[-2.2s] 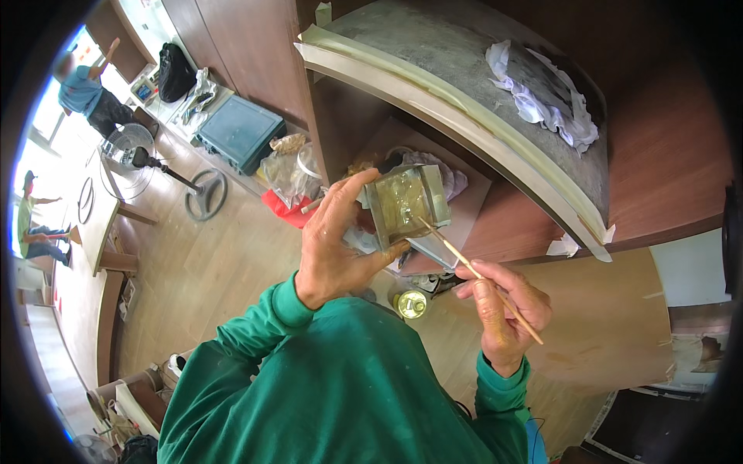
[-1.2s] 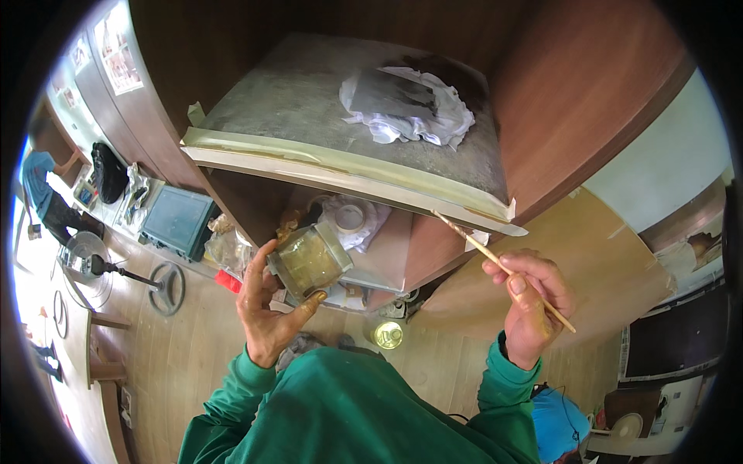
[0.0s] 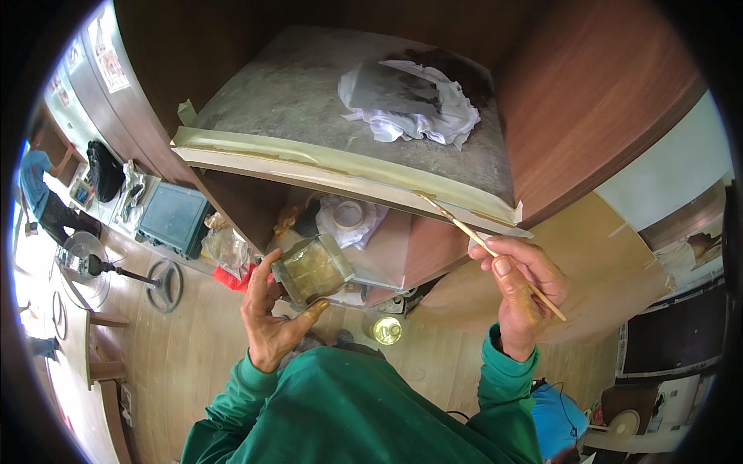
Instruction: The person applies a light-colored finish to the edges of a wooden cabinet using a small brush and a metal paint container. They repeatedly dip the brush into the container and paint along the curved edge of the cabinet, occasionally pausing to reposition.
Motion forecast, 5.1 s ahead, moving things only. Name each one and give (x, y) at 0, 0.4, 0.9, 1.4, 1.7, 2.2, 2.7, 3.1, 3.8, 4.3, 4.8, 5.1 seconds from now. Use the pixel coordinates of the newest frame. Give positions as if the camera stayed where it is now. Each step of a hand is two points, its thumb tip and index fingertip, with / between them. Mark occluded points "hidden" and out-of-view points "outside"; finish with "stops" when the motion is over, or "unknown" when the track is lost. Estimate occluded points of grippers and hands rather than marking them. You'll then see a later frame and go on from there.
thin wooden paintbrush: (492, 254) (513, 268) (528, 276) (525, 276) (532, 278) (499, 286) (484, 289) (513, 288) (487, 287) (509, 286) (499, 272) (510, 300)
left hand: (322, 303)/(280, 248) (325, 304)/(284, 248) (324, 304)/(285, 249) (326, 303)/(286, 247) (327, 302)/(289, 244) (326, 302)/(287, 245) (327, 303)/(289, 248) (329, 303)/(290, 248) (332, 302)/(294, 247) (330, 299)/(297, 243) (325, 299)/(292, 242) (326, 298)/(291, 237)
right hand: (496, 260)/(492, 240) (515, 274)/(516, 253) (534, 281)/(532, 263) (529, 283)/(528, 265) (532, 285)/(532, 267) (491, 298)/(497, 284) (475, 299)/(478, 283) (504, 297)/(509, 281) (479, 297)/(482, 279) (502, 295)/(508, 277) (492, 279)/(493, 260) (515, 316)/(509, 291)

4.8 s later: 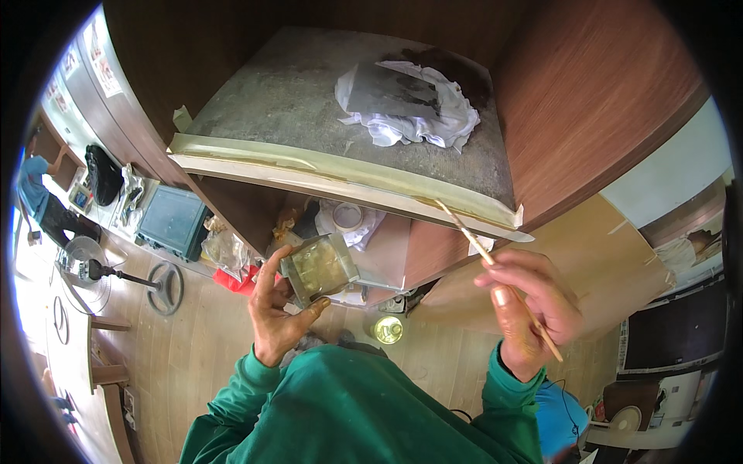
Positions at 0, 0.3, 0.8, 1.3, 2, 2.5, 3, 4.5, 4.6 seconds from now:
small square metal paint container: (319, 268) (320, 268) (330, 285) (317, 281) (299, 263) (290, 282) (300, 279) (307, 285) (310, 285)
thin wooden paintbrush: (499, 277) (510, 306) (404, 320) (374, 324) (379, 349) (479, 210) (461, 204) (481, 218) (491, 222)
left hand: (325, 304)/(290, 247) (326, 303)/(290, 242) (329, 317)/(297, 258) (314, 314)/(290, 252) (307, 301)/(264, 235) (310, 312)/(260, 271) (316, 309)/(268, 266) (322, 314)/(276, 272) (324, 314)/(280, 272)
right hand: (492, 284)/(493, 265) (515, 322)/(510, 296) (384, 311)/(377, 304) (357, 316)/(351, 307) (378, 356)/(368, 339) (468, 203)/(454, 194) (452, 199)/(440, 189) (470, 211)/(458, 201) (483, 215)/(472, 205)

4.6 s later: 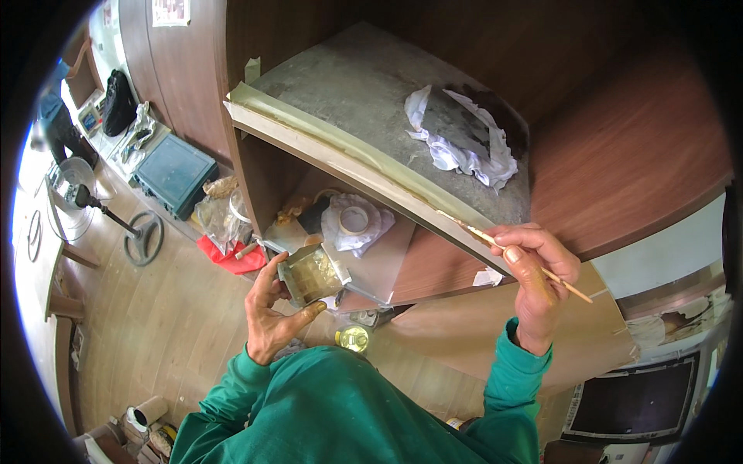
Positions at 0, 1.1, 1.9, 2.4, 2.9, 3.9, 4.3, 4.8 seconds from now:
thin wooden paintbrush: (514, 255) (544, 295) (517, 264) (515, 272) (422, 274) (405, 265) (410, 265) (414, 273)
left hand: (321, 306)/(287, 253) (324, 297)/(298, 240) (317, 308)/(287, 249) (319, 307)/(291, 247) (319, 306)/(289, 250) (309, 309)/(277, 253) stops
right hand: (509, 247)/(502, 237) (532, 284)/(529, 273) (511, 253)/(505, 243) (508, 264)/(506, 249) (414, 281)/(421, 253) (400, 268)/(403, 239) (405, 271)/(408, 242) (407, 280)/(411, 248)

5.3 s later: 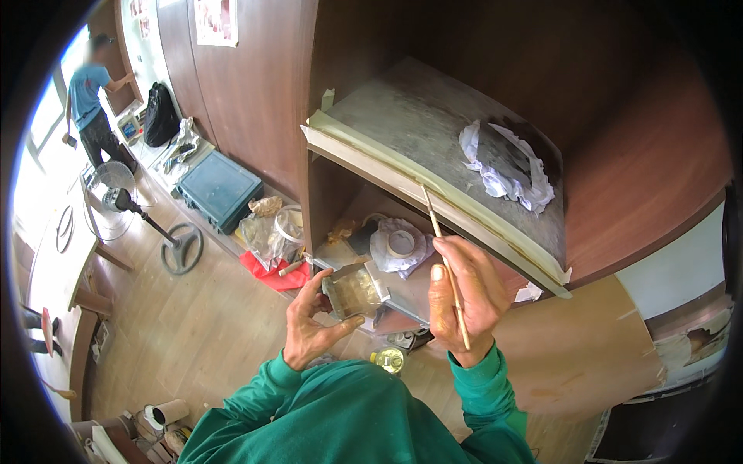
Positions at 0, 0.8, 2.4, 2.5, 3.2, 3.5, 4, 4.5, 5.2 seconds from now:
small square metal paint container: (354, 290) (356, 287) (351, 289) (351, 289) (344, 287) (336, 289) (336, 285) stops
thin wooden paintbrush: (446, 264) (417, 245) (432, 246) (432, 248) (399, 221) (403, 212) (381, 189) (370, 177) (376, 182)
left hand: (360, 321)/(332, 269) (361, 318)/(332, 267) (357, 318)/(327, 270) (358, 318)/(327, 270) (351, 317)/(320, 269) (343, 318)/(310, 271) (342, 315)/(310, 268) stops
right hand: (440, 268)/(442, 239) (413, 248)/(412, 220) (423, 242)/(420, 217) (423, 243)/(421, 218) (393, 217)/(387, 195) (395, 206)/(389, 186) (368, 187)/(363, 162) (355, 175)/(349, 154) (361, 177)/(355, 156)

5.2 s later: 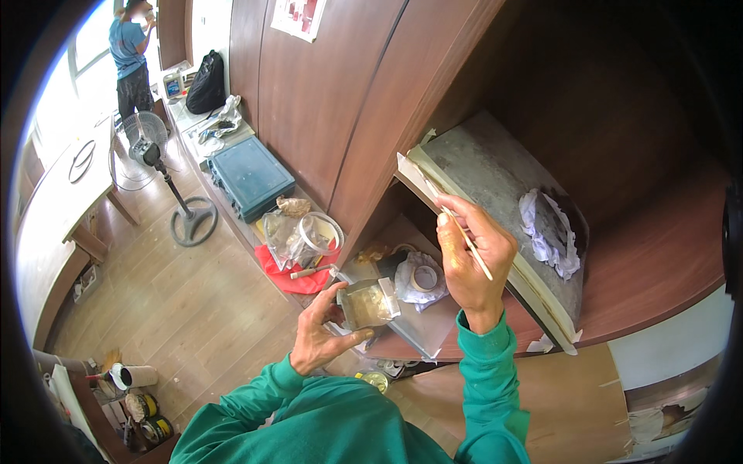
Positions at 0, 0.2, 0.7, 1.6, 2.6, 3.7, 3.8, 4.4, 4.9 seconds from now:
small square metal paint container: (368, 304) (369, 305) (375, 310) (419, 322) (413, 320) (423, 329) (423, 329) (423, 332) (439, 339)
thin wooden paintbrush: (457, 226) (482, 250) (498, 391) (525, 386) (551, 398) (547, 374) (546, 374) (539, 375) (549, 372)
left hand: (368, 334)/(346, 285) (369, 334)/(347, 284) (378, 340)/(362, 285) (414, 351)/(409, 293) (407, 349)/(406, 292) (414, 356)/(418, 302) (413, 357)/(419, 303) (416, 361)/(417, 305) (432, 369)/(432, 311)
right hand: (445, 218)/(445, 198) (472, 243)/(473, 223) (497, 390)/(490, 382) (523, 376)/(555, 340) (557, 375)/(555, 371) (538, 364)/(547, 363) (537, 364)/(547, 364) (529, 369)/(540, 368) (545, 357)/(550, 364)

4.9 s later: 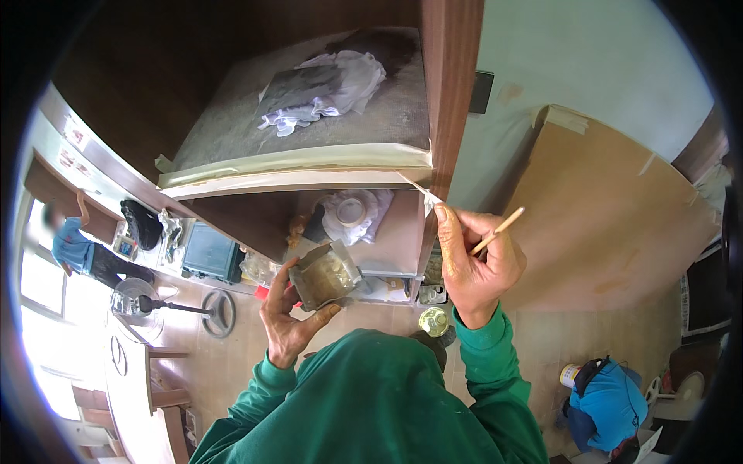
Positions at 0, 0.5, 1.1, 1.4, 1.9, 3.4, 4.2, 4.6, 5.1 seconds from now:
small square metal paint container: (324, 275) (320, 277) (304, 276) (310, 274) (316, 275) (325, 282) (326, 279) stops
thin wooden paintbrush: (464, 227) (436, 234) (451, 222) (490, 212) (497, 204) (501, 251) (507, 244) (503, 246) (493, 247)
left hand: (339, 308)/(296, 256) (340, 307)/(291, 256) (324, 303)/(277, 262) (330, 301)/(283, 260) (335, 302)/(289, 260) (338, 310)/(302, 266) (341, 307)/(304, 263) stops
right hand: (439, 213)/(454, 216) (408, 226)/(425, 232) (423, 211)/(440, 216) (446, 185)/(460, 192) (453, 177)/(464, 180) (527, 258)/(500, 234) (524, 247)/(504, 227) (515, 245)/(497, 224) (511, 252)/(491, 228)

